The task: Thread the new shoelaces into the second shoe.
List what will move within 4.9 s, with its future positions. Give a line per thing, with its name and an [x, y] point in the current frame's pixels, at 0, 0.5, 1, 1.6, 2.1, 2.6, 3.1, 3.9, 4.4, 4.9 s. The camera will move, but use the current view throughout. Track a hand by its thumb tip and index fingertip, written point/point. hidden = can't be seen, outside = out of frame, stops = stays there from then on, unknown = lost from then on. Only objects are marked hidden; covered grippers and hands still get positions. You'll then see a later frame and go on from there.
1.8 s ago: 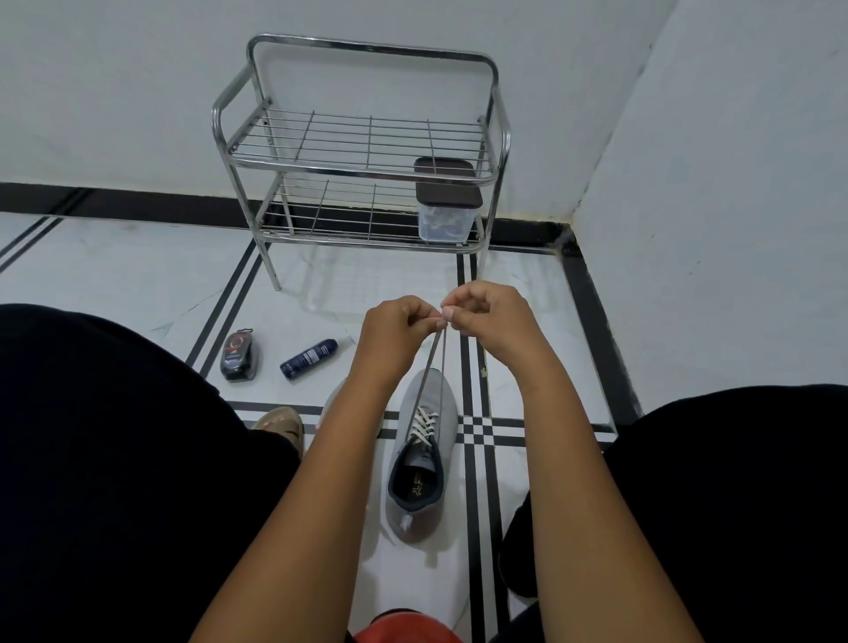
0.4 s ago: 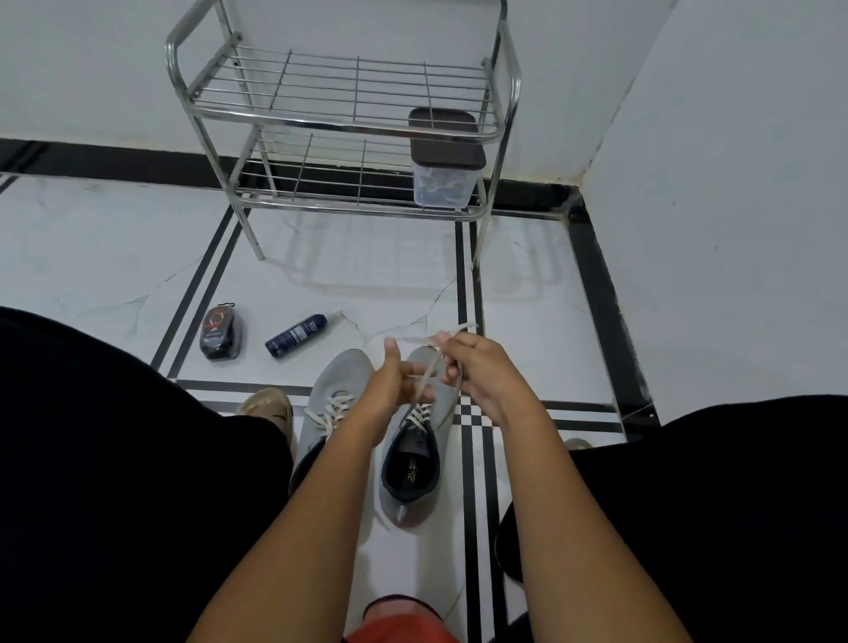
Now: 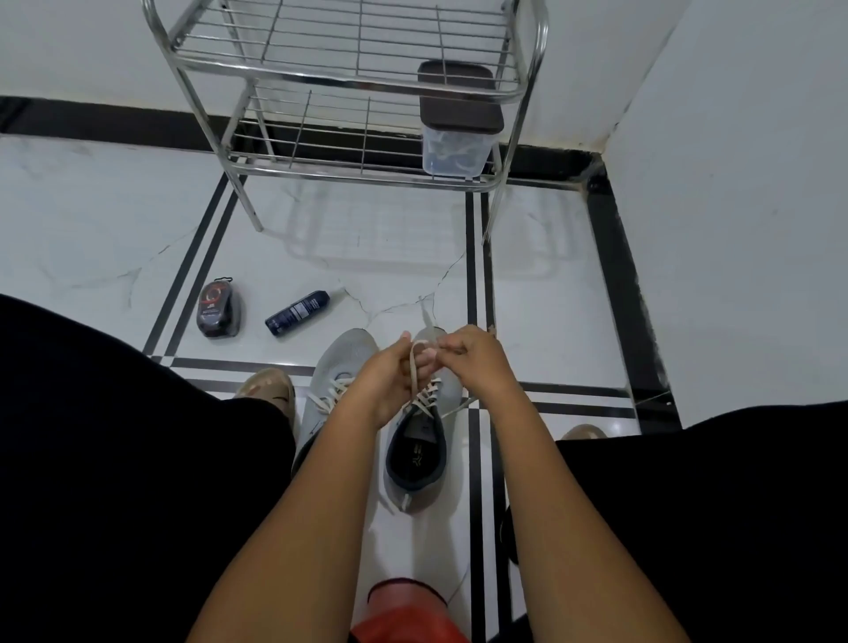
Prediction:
left hand: [411, 336]/[435, 349] [370, 384]/[364, 346] [398, 402]/[388, 413] [377, 392]/[385, 385] [406, 365]/[412, 383] [421, 373]/[426, 374] [418, 377]/[423, 367] [425, 384]/[423, 394] [415, 386]/[418, 383] [408, 407]/[424, 389]
right hand: [428, 352]/[426, 354] [476, 404]/[482, 385] [446, 403]/[450, 415] [462, 390]/[460, 379] [449, 377]/[442, 378] [434, 387]/[430, 368] [435, 390]/[429, 369] [427, 379]/[417, 378] [430, 388]/[429, 387] [426, 392]/[426, 390]

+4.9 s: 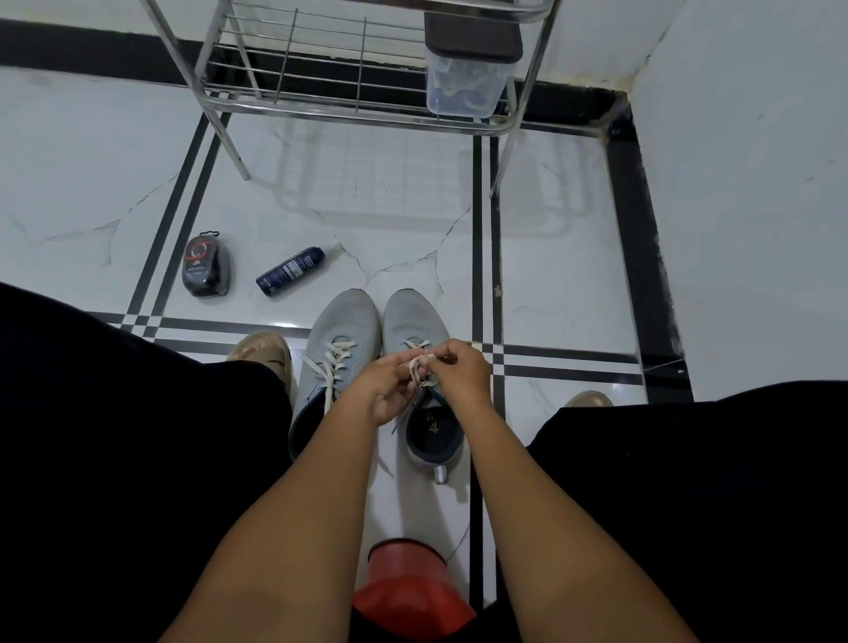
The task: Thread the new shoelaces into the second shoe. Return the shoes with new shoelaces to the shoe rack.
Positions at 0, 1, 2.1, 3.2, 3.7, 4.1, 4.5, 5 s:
grey sneaker: [424, 386] [424, 386] [420, 367] [429, 338] [430, 278] [399, 163] outside outside
grey sneaker: [334, 370] [334, 370] [348, 370] [365, 339] [348, 283] [272, 162] outside outside
white shoelace: [419, 363] [420, 369] outside stops
left hand: [409, 374]/[426, 355] [367, 374]/[378, 363] [316, 400]/[332, 410] [341, 369]/[343, 372] [318, 299]/[321, 302] [208, 156]/[219, 169] outside outside
right hand: [429, 359]/[428, 357] [469, 384]/[470, 391] [456, 405]/[450, 399] [458, 364]/[455, 375] [466, 303]/[462, 327] [466, 187]/[474, 212] outside outside

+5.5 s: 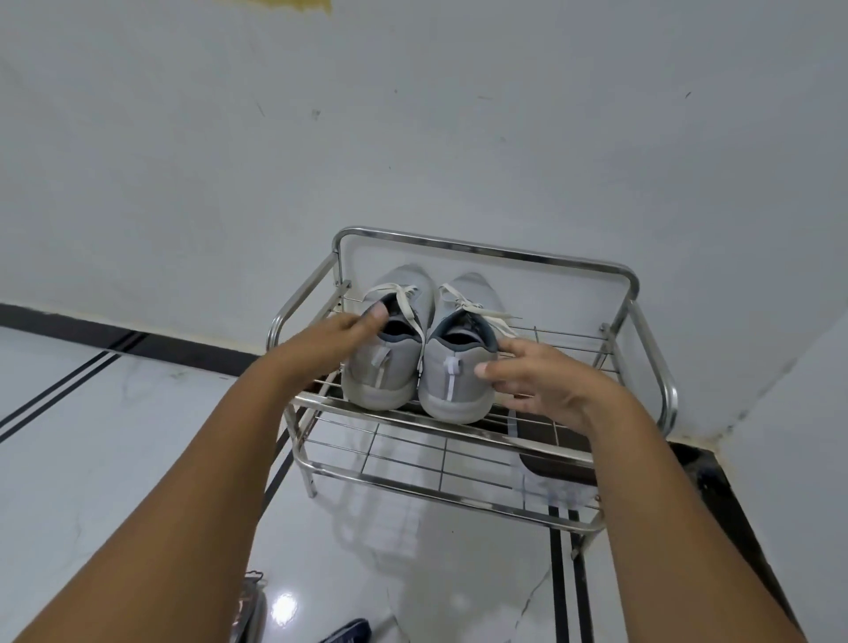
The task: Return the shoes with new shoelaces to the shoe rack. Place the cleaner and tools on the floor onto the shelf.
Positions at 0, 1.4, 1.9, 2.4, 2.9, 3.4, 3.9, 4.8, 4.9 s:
blue spray bottle with white cap: [351, 632] outside outside [346, 574] [393, 454] [536, 339] [505, 198] outside outside
grey shoe shine sponge case: [249, 607] [244, 620] [248, 608] [263, 577] [270, 430] [405, 330] [407, 195] outside outside
left hand: [389, 309]/[379, 325] [231, 625]/[218, 620] [261, 633]/[219, 613] [251, 633]/[227, 604] [229, 564]/[190, 480] [435, 429]/[375, 361] [431, 199]/[400, 169] unknown
right hand: [472, 372]/[469, 353] [316, 635]/outside [318, 628]/outside [307, 605]/[325, 593] [339, 572]/[364, 529] [560, 425]/[601, 354] [497, 192]/[519, 162] unknown

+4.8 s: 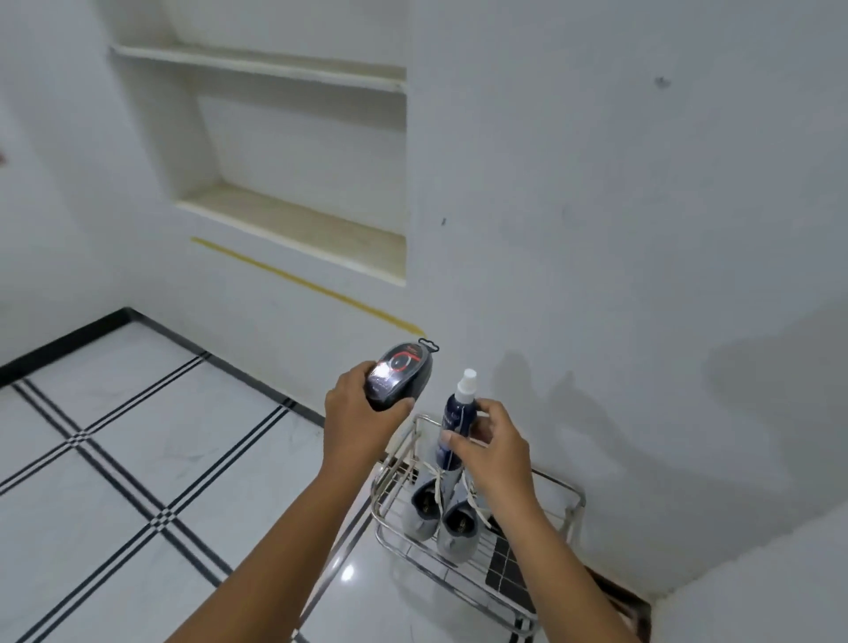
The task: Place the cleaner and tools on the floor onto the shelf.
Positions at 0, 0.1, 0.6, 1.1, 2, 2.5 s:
blue spray bottle with white cap: [457, 423] [445, 422] [380, 349] [361, 244] [393, 240] [401, 247]
grey shoe shine sponge case: [399, 374] [383, 380] [327, 331] [332, 241] [375, 241] [372, 242]
left hand: [412, 400]/[381, 366] [398, 407]/[366, 372] [338, 351]/[317, 331] [336, 254]/[323, 242] [380, 251]/[366, 240] [362, 258]/[370, 232]
right hand: [442, 436]/[462, 406] [429, 437]/[448, 404] [371, 361]/[385, 337] [353, 250]/[366, 237] [386, 244]/[401, 233] [388, 262]/[399, 254]

